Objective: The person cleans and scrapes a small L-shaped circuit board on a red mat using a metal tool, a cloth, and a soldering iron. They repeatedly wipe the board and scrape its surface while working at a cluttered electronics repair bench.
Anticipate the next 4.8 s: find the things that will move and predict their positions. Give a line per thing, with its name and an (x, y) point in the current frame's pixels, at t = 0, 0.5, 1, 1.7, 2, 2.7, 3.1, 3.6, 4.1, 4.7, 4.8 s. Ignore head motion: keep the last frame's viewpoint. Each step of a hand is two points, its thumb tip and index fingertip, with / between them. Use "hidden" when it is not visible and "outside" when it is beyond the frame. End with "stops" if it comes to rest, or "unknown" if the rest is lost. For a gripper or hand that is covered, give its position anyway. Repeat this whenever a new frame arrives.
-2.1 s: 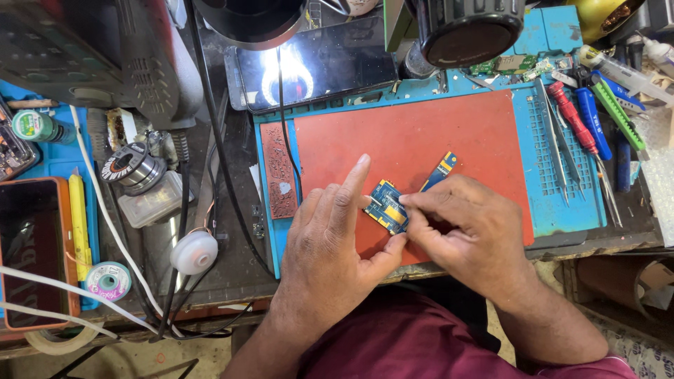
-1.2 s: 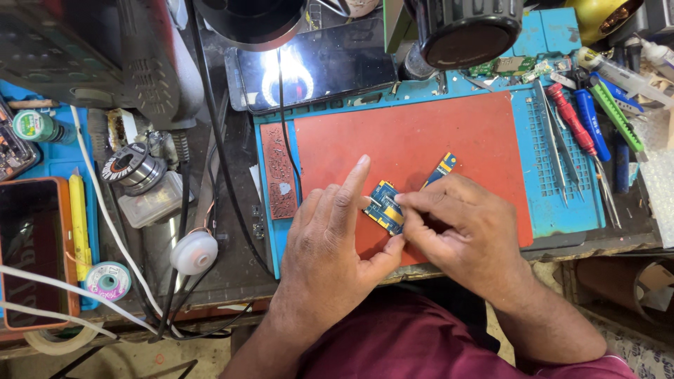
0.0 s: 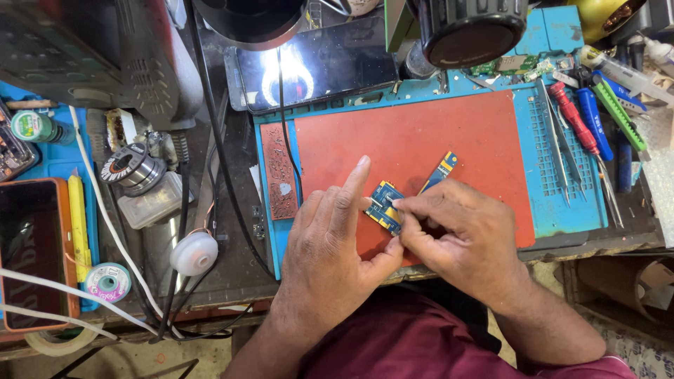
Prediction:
small metal scraper blade: (391, 202) (397, 198) (470, 213) (433, 278) (364, 262) (392, 240) (462, 245) hidden hidden hidden hidden
crumpled off-white cloth: hidden hidden hidden hidden hidden outside (501, 226) (440, 335) (453, 329) (427, 305) (436, 316)
left hand: (396, 239)/(363, 156) (396, 240)/(362, 158) (392, 241)/(355, 159) (401, 286)/(404, 278) (362, 270)/(364, 263) (389, 255)/(389, 239) (452, 257)/(450, 242) (410, 341)/(403, 333) (384, 331)/(380, 331) (408, 312)/(406, 309) (408, 319)/(406, 314)
right hand: (405, 215)/(403, 198) (409, 213)/(408, 198) (480, 231)/(484, 214) (473, 285)/(478, 289) (634, 84)/(628, 72) outside (499, 260)/(510, 252) (425, 343)/(423, 331) (442, 332)/(442, 316) (428, 314)/(421, 305) (422, 321)/(414, 312)

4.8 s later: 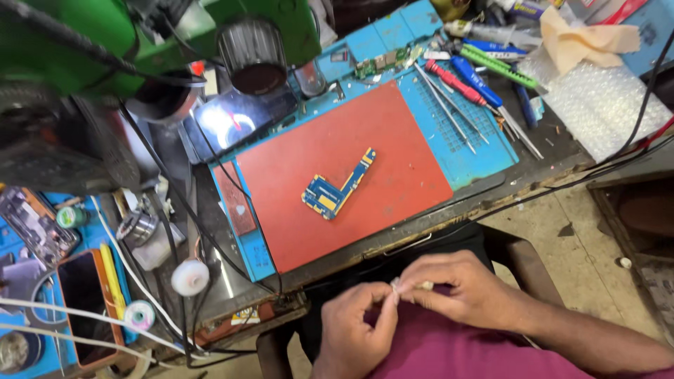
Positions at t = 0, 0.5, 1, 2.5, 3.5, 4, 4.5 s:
L-shaped blue circuit board: (333, 195) (333, 195) (333, 195) (333, 209) stops
small metal scraper blade: hidden (365, 292) (383, 281) (363, 190) (365, 192) (365, 197) (366, 200)
crumpled off-white cloth: (406, 284) (487, 233) (576, 5) hidden hidden hidden hidden
left hand: (394, 296)/(391, 292) (356, 296)/(354, 296) (370, 287)/(371, 287) (341, 231)/(303, 154) stops
right hand: (411, 297)/(403, 290) (480, 243)/(474, 227) (412, 286)/(409, 248) (378, 200)/(369, 188) stops

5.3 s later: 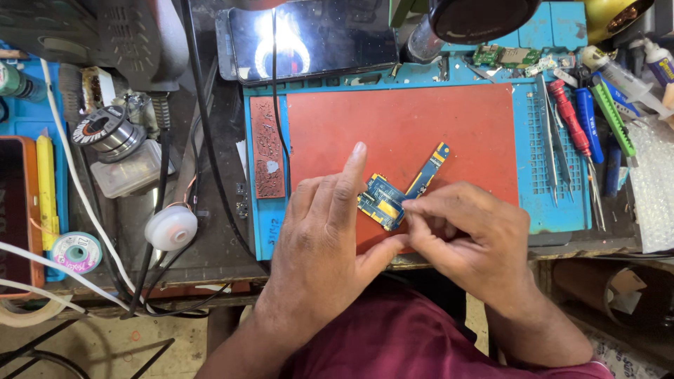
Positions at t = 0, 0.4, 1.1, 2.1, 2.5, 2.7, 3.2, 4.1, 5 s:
L-shaped blue circuit board: (392, 203) (387, 202) (385, 202) (384, 203) (385, 203) (386, 203) (388, 211) (385, 216) (384, 216)
small metal scraper blade: (400, 203) (392, 194) (390, 197) (388, 199) (390, 199) (390, 199) (427, 203) (397, 225) (402, 214)
left hand: (400, 244)/(355, 146) (392, 236)/(357, 146) (393, 236)/(360, 147) (390, 237)/(357, 148) (392, 236)/(357, 148) (393, 239)/(356, 150) (375, 240)/(361, 141) (362, 235)/(381, 133) (363, 236)/(380, 133)
right hand: (411, 218)/(412, 203) (404, 211)/(401, 195) (403, 206)/(401, 191) (401, 208)/(400, 193) (402, 211)/(401, 194) (403, 212)/(400, 196) (441, 209)/(436, 193) (415, 230)/(409, 218) (414, 226)/(411, 217)

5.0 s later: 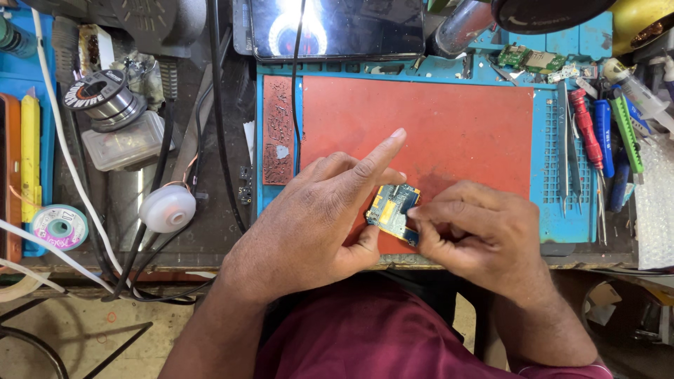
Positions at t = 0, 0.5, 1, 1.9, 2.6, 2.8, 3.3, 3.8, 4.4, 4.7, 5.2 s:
small metal scraper blade: (406, 213) (408, 206) (410, 201) (413, 197) (407, 196) (410, 192) (406, 199) (404, 202) (414, 184) (408, 195) (405, 197)
left hand: (367, 232)/(398, 127) (369, 231)/(399, 126) (367, 233)/(396, 128) (367, 232)/(398, 125) (371, 230)/(390, 115) (375, 228)/(389, 117) (380, 226)/(383, 115) stops
right hand: (418, 226)/(417, 216) (422, 216)/(418, 202) (424, 214)/(421, 201) (427, 208)/(422, 193) (423, 209)/(419, 192) (425, 204)/(420, 189) (421, 211)/(419, 192) (422, 213)/(417, 193) (426, 202)/(422, 183) (425, 204)/(419, 186) (421, 206)/(417, 187)

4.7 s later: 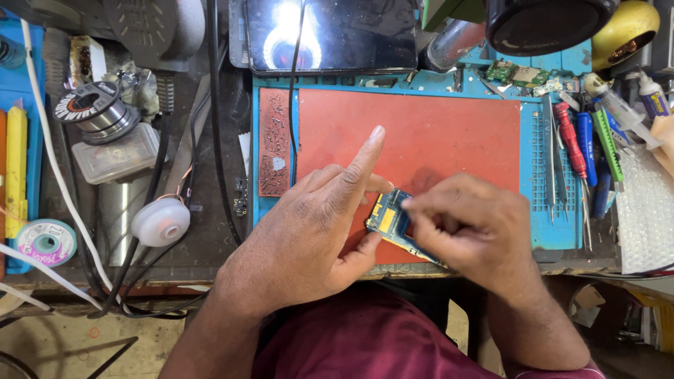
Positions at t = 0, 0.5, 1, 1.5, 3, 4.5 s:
small metal scraper blade: (401, 204) (399, 206) (401, 198) (404, 194) (609, 231) hidden
crumpled off-white cloth: hidden hidden hidden hidden outside (473, 262)
left hand: (375, 238)/(375, 129) (374, 238)/(374, 127) (375, 238)/(374, 129) (374, 239)/(373, 129) (379, 214)/(399, 171) (446, 265)/(442, 252)
right hand: (418, 213)/(412, 195) (414, 215)/(411, 197) (416, 214)/(412, 196) (415, 210)/(414, 192) (605, 247)/(622, 238) (471, 280)/(479, 268)

